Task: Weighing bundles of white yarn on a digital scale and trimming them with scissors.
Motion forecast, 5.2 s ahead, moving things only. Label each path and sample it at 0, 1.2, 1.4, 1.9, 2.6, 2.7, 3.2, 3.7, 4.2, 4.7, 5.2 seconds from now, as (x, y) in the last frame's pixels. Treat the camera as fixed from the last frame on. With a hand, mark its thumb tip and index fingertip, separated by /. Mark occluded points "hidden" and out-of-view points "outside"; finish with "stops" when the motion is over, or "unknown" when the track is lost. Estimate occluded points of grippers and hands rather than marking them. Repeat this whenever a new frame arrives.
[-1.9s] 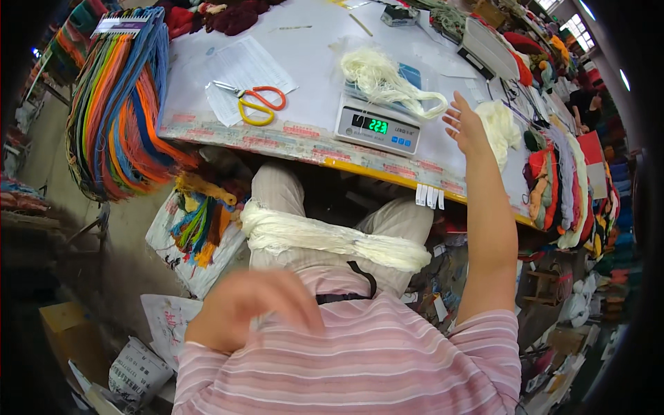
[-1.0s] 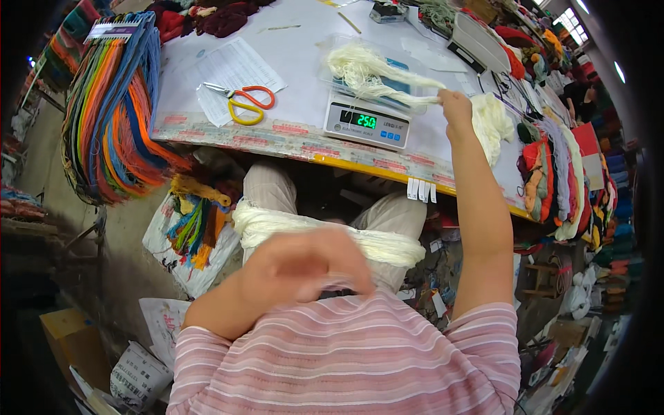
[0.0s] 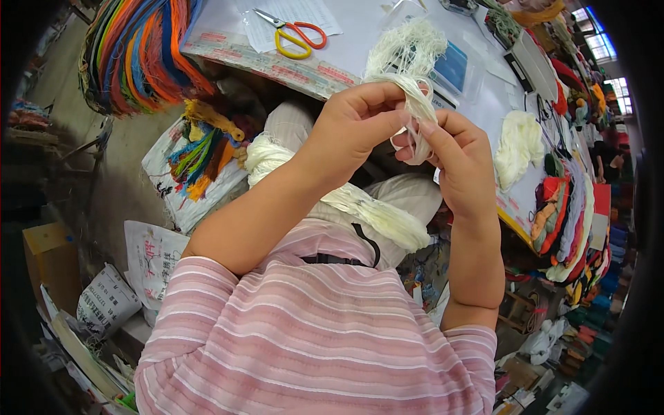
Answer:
white yarn bundle: (405, 71) hidden hidden (473, 6) (432, 61) (432, 61) (436, 62) (399, 75) (382, 95) (376, 98) (372, 100)
thin bunch of white yarn strands: hidden (187, 170) (211, 232) (179, 214) (164, 175) (166, 170) (190, 167) (315, 132) (320, 144) (319, 140) (296, 144)
left hand: (404, 114)/(418, 97) (150, 220)/(153, 220) (168, 255)/(171, 253) (164, 208)/(165, 212) (129, 163)/(133, 154) (129, 157)/(134, 147) (136, 136)/(146, 118) (305, 84)/(345, 79) (314, 123)/(358, 110) (316, 130)/(359, 120) (275, 118)/(306, 111)

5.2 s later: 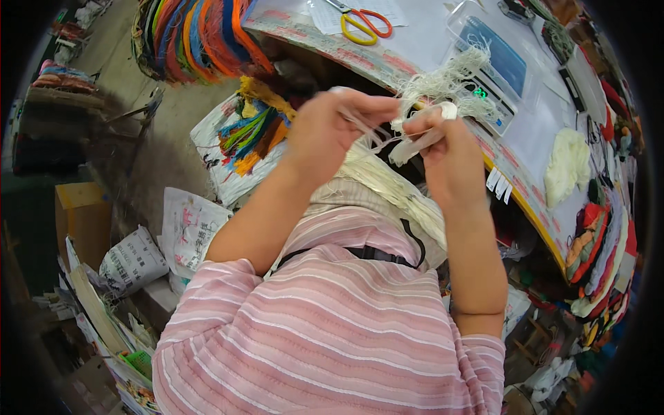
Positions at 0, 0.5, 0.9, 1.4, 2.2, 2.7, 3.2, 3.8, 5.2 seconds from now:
white yarn bundle: (436, 91) (432, 95) (434, 94) (432, 94) (432, 98) (431, 100) (429, 105) (396, 151) hidden
thin bunch of white yarn strands: (361, 122) (430, 148) (444, 156) (444, 145) (442, 156) (447, 163) (448, 170) (191, 74) (436, 4)
small white label: (507, 193) (507, 193) (503, 191) (469, 173) (461, 188) (465, 192) (463, 196) hidden hidden
left hand: (342, 93)/(373, 91) (459, 170)/(462, 175) (468, 181)/(463, 177) (470, 162)/(468, 160) (463, 178)/(472, 163) (462, 184)/(465, 190) (456, 199)/(455, 198) (222, 32)/(246, 21) (249, 56)/(257, 48)
right hand: (435, 116)/(430, 118) (456, 182)/(461, 173) (506, 199)/(497, 204) (474, 186)/(467, 191) (465, 190)/(473, 183) (468, 206)/(472, 200) (467, 202)/(469, 197) (546, 269)/(540, 257) unknown

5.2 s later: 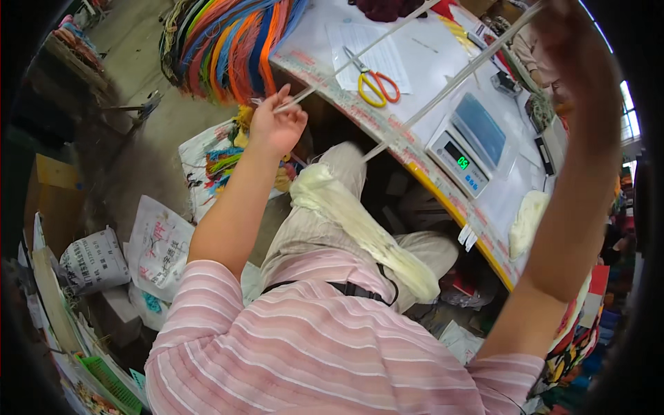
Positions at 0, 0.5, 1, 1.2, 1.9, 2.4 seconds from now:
thin bunch of white yarn strands: (446, 83) (465, 90) (486, 100) (480, 127) (488, 131) (488, 131)
large cream yarn skein: (527, 220) (527, 220) (527, 220) (527, 220) (537, 220) (610, 216)
left hand: (279, 93)/(289, 87) (328, 142)/(334, 145) (278, 178)/(281, 177) (270, 184)/(272, 181) (296, 164)/(296, 156) (404, 121)/(406, 99)

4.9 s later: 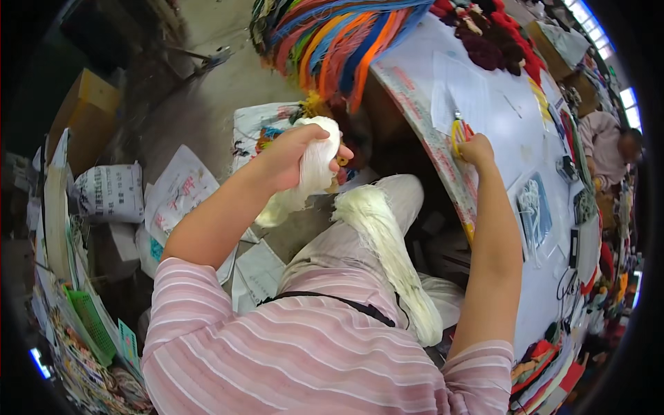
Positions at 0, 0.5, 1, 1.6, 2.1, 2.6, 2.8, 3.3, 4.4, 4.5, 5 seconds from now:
large cream yarn skein: (313, 164) (344, 148) (354, 172) (403, 170) (390, 162) (375, 170) (363, 178) (363, 179) (434, 150) (415, 168) (350, 154)
red and yellow scissors: (461, 135) (373, 223) (369, 197) (412, 200) (395, 195) (384, 197) (384, 205) (383, 203) (555, 102) (519, 98) (425, 221)
left hand: (326, 137)/(339, 138) (350, 149)/(347, 145) (362, 139)/(380, 117) (404, 187)/(429, 167) (385, 172)/(390, 149) (364, 174)/(378, 159) (355, 167)/(371, 153) (350, 171)/(363, 157) (367, 199)/(408, 230) (379, 227)/(413, 228) (361, 132)/(375, 155)
right hand: (462, 150)/(469, 146) (387, 243)/(364, 225) (385, 226)/(359, 186) (418, 247)/(391, 205) (408, 204)/(380, 223) (397, 199)/(372, 228) (391, 208)/(377, 239) (393, 208)/(370, 233) (525, 52)/(505, 40) (495, 73)/(483, 75) (410, 246)/(403, 226)

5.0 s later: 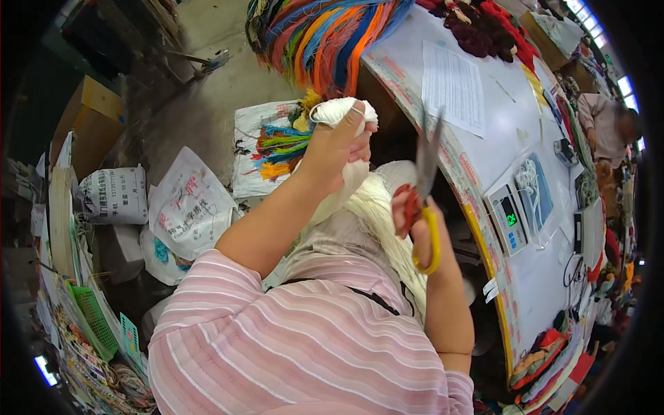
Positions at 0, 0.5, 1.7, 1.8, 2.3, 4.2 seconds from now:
large cream yarn skein: (344, 130) (351, 130) (309, 134) (339, 155) (351, 171) (187, 35)
red and yellow scissors: (423, 202) (381, 199) (402, 164) (410, 173) (409, 181) (458, 122)
left hand: (355, 108)/(369, 131) (357, 109)/(377, 138) (267, 35)/(280, 28) (350, 145)/(352, 133) (370, 177)/(372, 169) unknown
right hand: (407, 219)/(400, 201) (374, 208)/(360, 210) (365, 181)/(368, 159) (381, 183)/(384, 167) (386, 188)/(387, 179) (455, 126)/(469, 134)

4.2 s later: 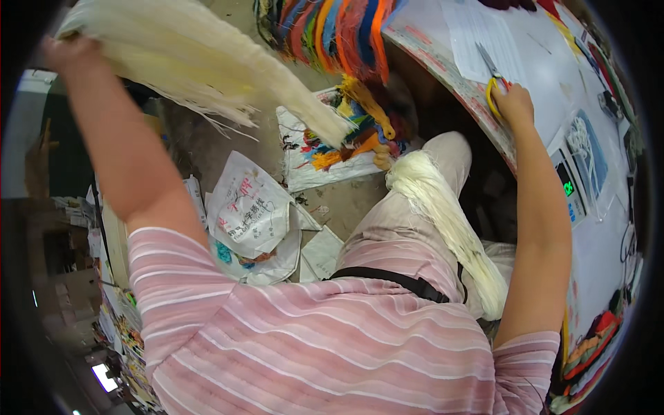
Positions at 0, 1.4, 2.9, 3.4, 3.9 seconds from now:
large cream yarn skein: (192, 57) (407, 136) (372, 147) (325, 181) (317, 162)
right hand: (493, 87)/(509, 94) (446, 161)/(441, 152) unknown

